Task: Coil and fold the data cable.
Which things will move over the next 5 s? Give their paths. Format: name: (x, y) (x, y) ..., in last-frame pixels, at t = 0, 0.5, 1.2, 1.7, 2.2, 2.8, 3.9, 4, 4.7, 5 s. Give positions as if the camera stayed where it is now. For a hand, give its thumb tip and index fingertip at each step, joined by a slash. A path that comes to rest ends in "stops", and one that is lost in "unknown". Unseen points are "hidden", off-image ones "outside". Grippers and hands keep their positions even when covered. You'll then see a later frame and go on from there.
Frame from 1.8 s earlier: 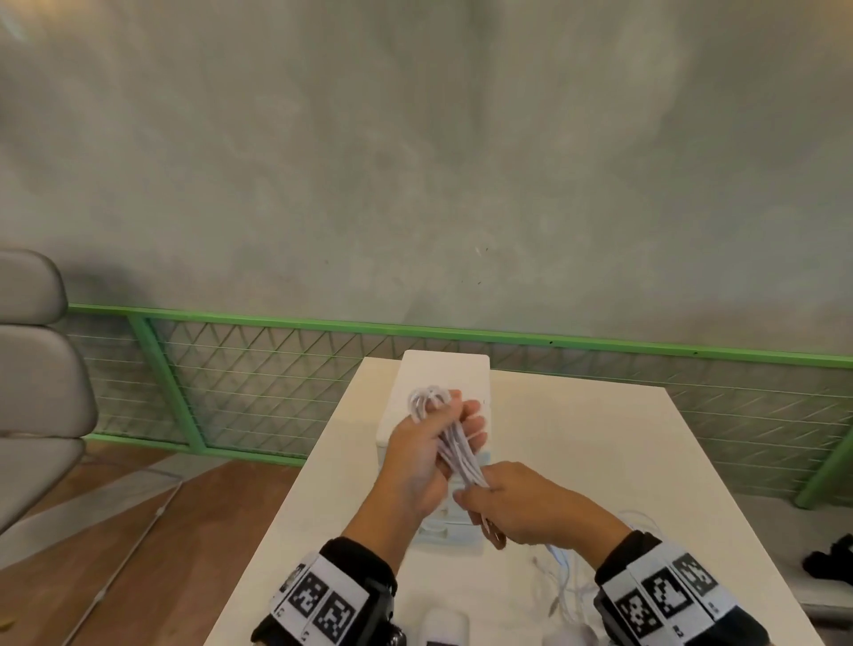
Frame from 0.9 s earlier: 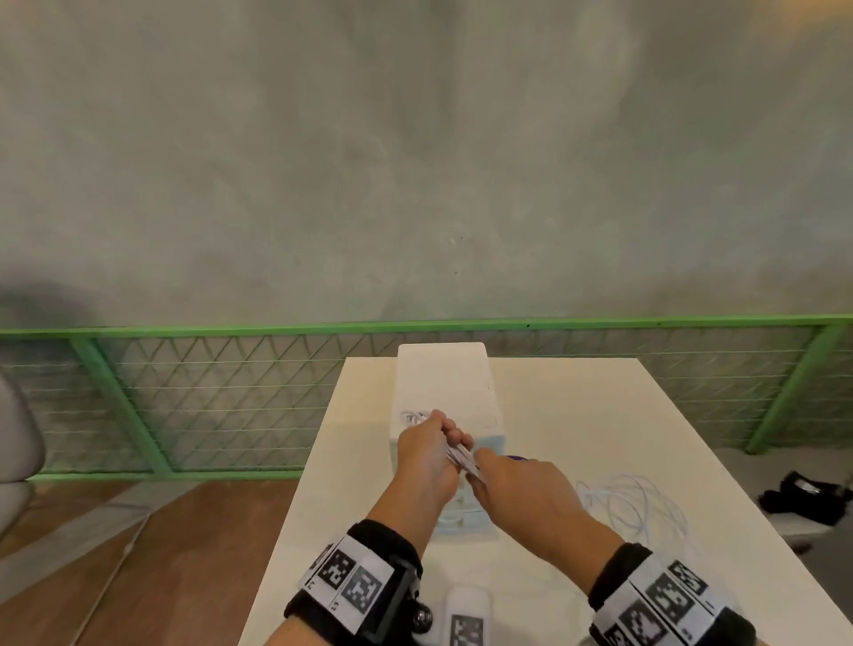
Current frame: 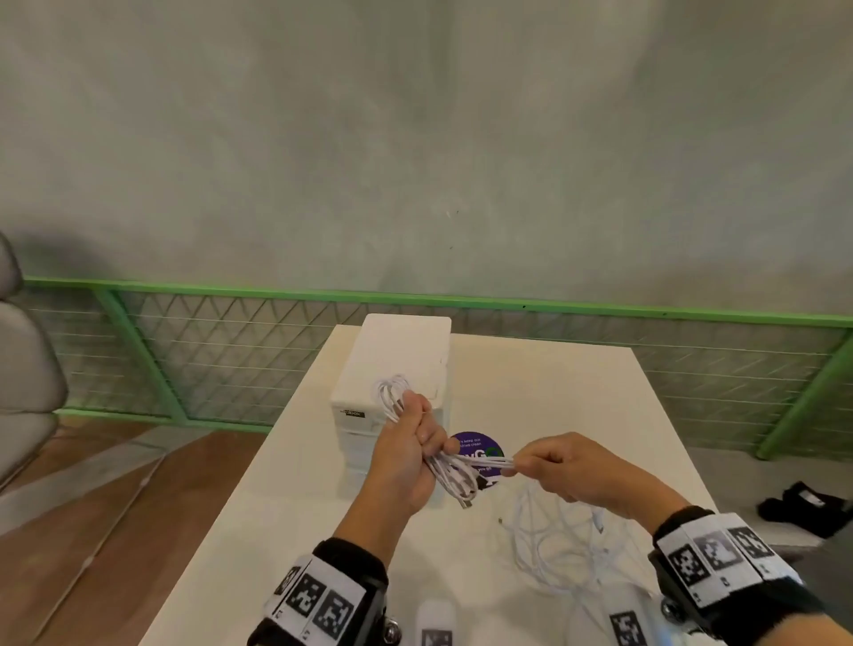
white data cable bundle: (426, 446) (396, 426) (434, 473) (428, 463) (437, 466) (434, 430) (400, 409) (366, 392) (394, 396) (392, 403)
left hand: (408, 390)/(426, 410) (395, 361)/(410, 393) (457, 393)/(469, 436) (481, 453)/(455, 462) (470, 431)/(462, 465) (452, 383)/(461, 412) (385, 356)/(388, 368) (347, 344)/(350, 357) (366, 340)/(387, 364) (354, 345)/(375, 366)
right hand: (511, 456)/(504, 476) (495, 541)/(510, 556) (451, 432)/(447, 417) (483, 407)/(492, 415) (461, 379)/(460, 396) (406, 440)/(408, 421) (487, 437)/(486, 453) (518, 445)/(513, 453) (446, 434)/(432, 434) (461, 446)/(445, 428)

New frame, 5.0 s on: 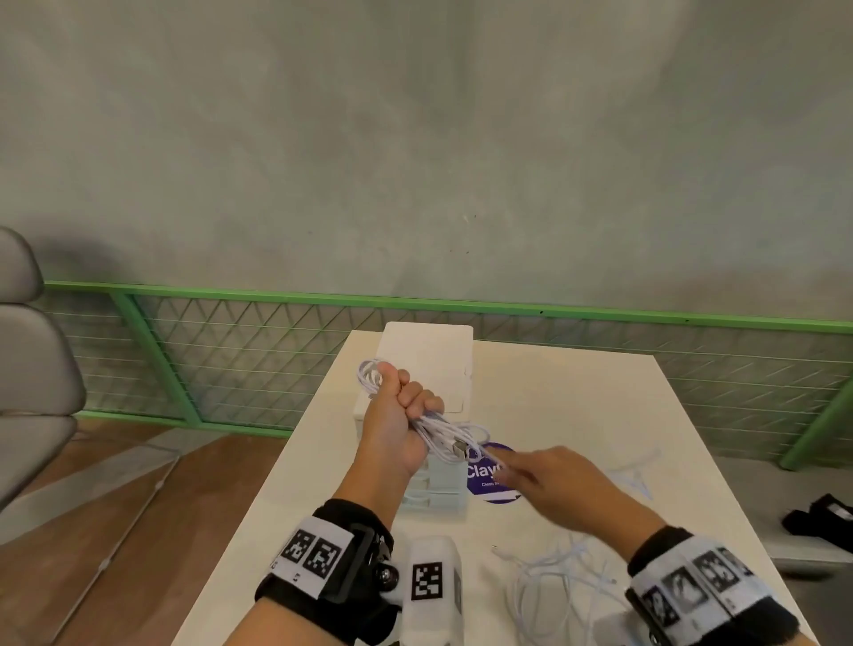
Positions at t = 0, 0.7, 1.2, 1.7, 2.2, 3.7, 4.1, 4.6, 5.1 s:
white data cable bundle: (421, 420) (486, 466) (490, 491) (477, 454) (449, 438) (459, 433) (467, 427) (462, 430) (364, 410)
left hand: (381, 359)/(404, 381) (553, 442)/(528, 438) (517, 488)/(493, 476) (482, 401)/(490, 433) (450, 379)/(464, 406) (446, 379)/(455, 386) (475, 383)/(491, 383) (462, 374)/(476, 392) (314, 347)/(343, 371)
right hand: (494, 465)/(475, 445) (473, 462)/(493, 453) (500, 417)/(504, 412) (507, 418)/(486, 394) (446, 482)/(469, 408) (481, 475)/(499, 484) (468, 474)/(485, 499) (458, 482)/(478, 489) (599, 453)/(606, 465)

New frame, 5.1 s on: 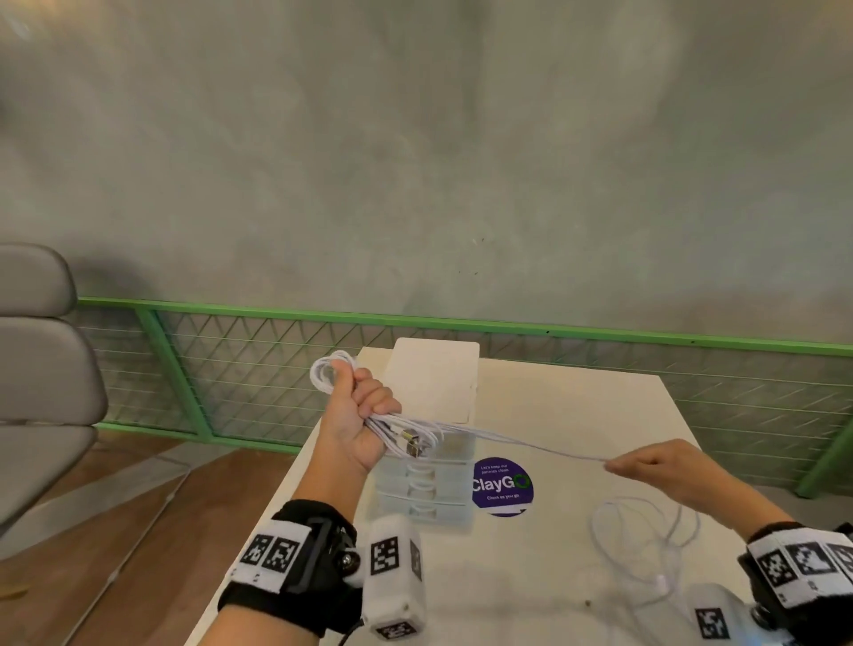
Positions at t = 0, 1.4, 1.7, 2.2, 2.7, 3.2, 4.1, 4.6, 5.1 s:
white data cable bundle: (376, 416) (437, 439) (412, 438) (437, 438) (475, 481) (468, 447) (377, 396) (367, 395) (435, 430)
left hand: (331, 357)/(358, 378) (408, 354)/(430, 390) (367, 372)/(393, 396) (461, 367)/(456, 420) (553, 501)/(533, 459) (495, 448)/(471, 444) (400, 352)/(390, 365) (389, 352)/(388, 368) (440, 362)/(454, 386)
right hand: (595, 460)/(604, 473) (476, 497)/(459, 440) (498, 472)/(486, 481) (445, 496)/(463, 484) (495, 455)/(501, 455) (561, 338)/(563, 345) (607, 390)/(587, 408) (610, 430)/(577, 383) (459, 458)/(454, 466)

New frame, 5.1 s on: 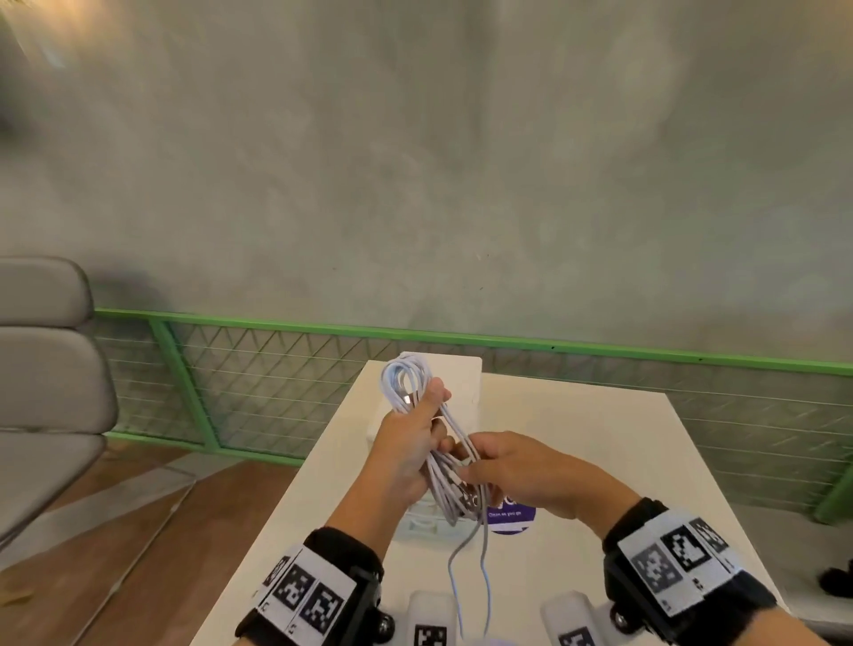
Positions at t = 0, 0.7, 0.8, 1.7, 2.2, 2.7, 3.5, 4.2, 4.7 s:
white data cable bundle: (433, 444) (451, 453) (449, 451) (433, 476) (459, 452) (407, 446) (391, 429) (398, 452) (463, 458)
left hand: (439, 376)/(452, 400) (450, 393)/(467, 410) (452, 395)/(471, 394) (407, 434)/(408, 426) (477, 419)/(484, 423) (400, 398)/(407, 412) (381, 373)/(397, 400) (381, 394)/(398, 418) (519, 436)/(507, 454)
right hand: (456, 471)/(451, 479) (434, 498)/(429, 526) (435, 512)/(442, 525) (475, 564)/(474, 513) (466, 506)/(476, 510) (519, 485)/(528, 516) (463, 523)/(456, 510) (449, 548)/(464, 547) (454, 493)/(468, 487)

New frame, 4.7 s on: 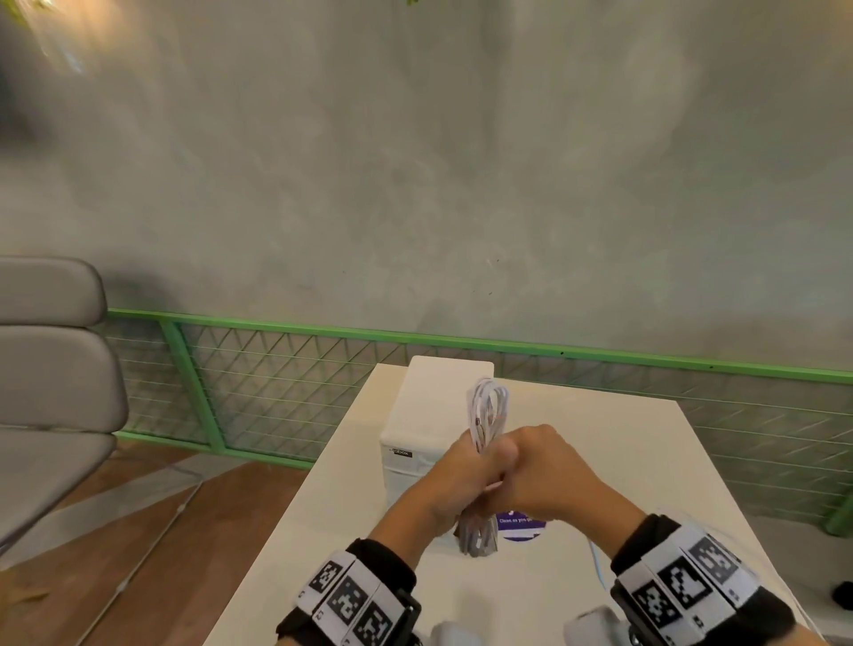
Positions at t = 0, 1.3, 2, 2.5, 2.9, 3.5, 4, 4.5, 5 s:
white data cable bundle: (482, 464) (477, 463) (482, 446) (465, 434) (460, 437) (465, 453) (446, 442) (353, 407) (384, 412)
left hand: (540, 442)/(526, 460) (488, 414)/(512, 439) (491, 396)/(502, 423) (473, 393)/(472, 412) (470, 391)/(478, 380) (474, 408)/(477, 430) (453, 389)/(462, 408) (353, 354)/(364, 369) (394, 363)/(399, 382)
right hand: (473, 498)/(487, 492) (482, 441)/(471, 395) (471, 494)/(474, 489) (451, 467)/(464, 475) (467, 491)/(475, 494) (483, 492)/(487, 479) (479, 515)/(495, 492) (625, 399)/(622, 402) (645, 339)/(653, 337)

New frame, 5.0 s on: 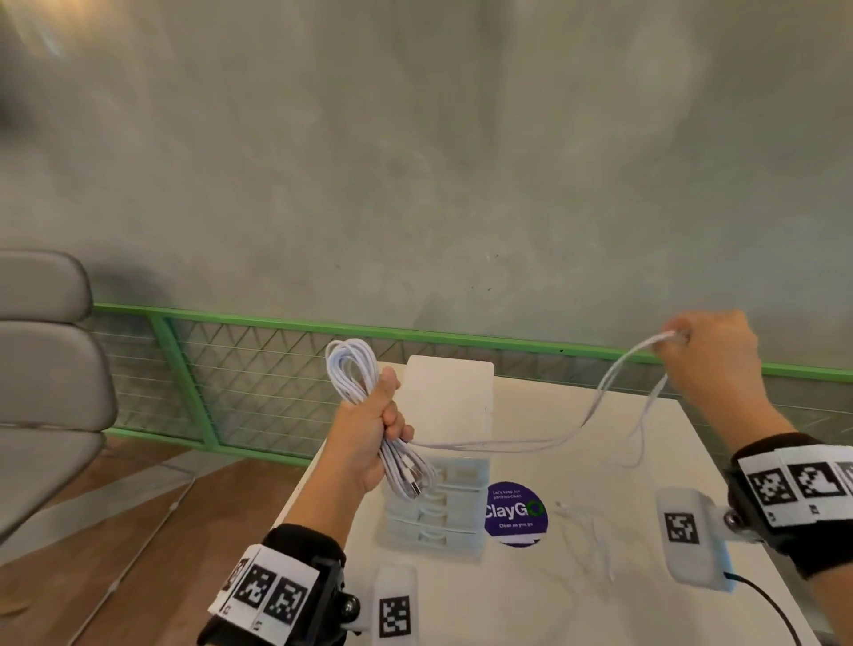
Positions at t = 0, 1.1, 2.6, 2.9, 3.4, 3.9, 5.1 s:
white data cable bundle: (380, 420) (458, 453) (489, 464) (478, 470) (495, 463) (461, 452) (412, 436)
left hand: (391, 368)/(396, 389) (476, 385)/(485, 438) (501, 424)/(503, 466) (500, 419)/(498, 446) (507, 419)/(517, 430) (470, 405)/(454, 398) (409, 373)/(416, 405)
right hand: (656, 343)/(664, 340) (452, 501)/(455, 500) (512, 438)/(491, 409) (490, 454)/(475, 448) (479, 502)/(483, 509) (475, 487)/(487, 494) (553, 459)/(554, 484)

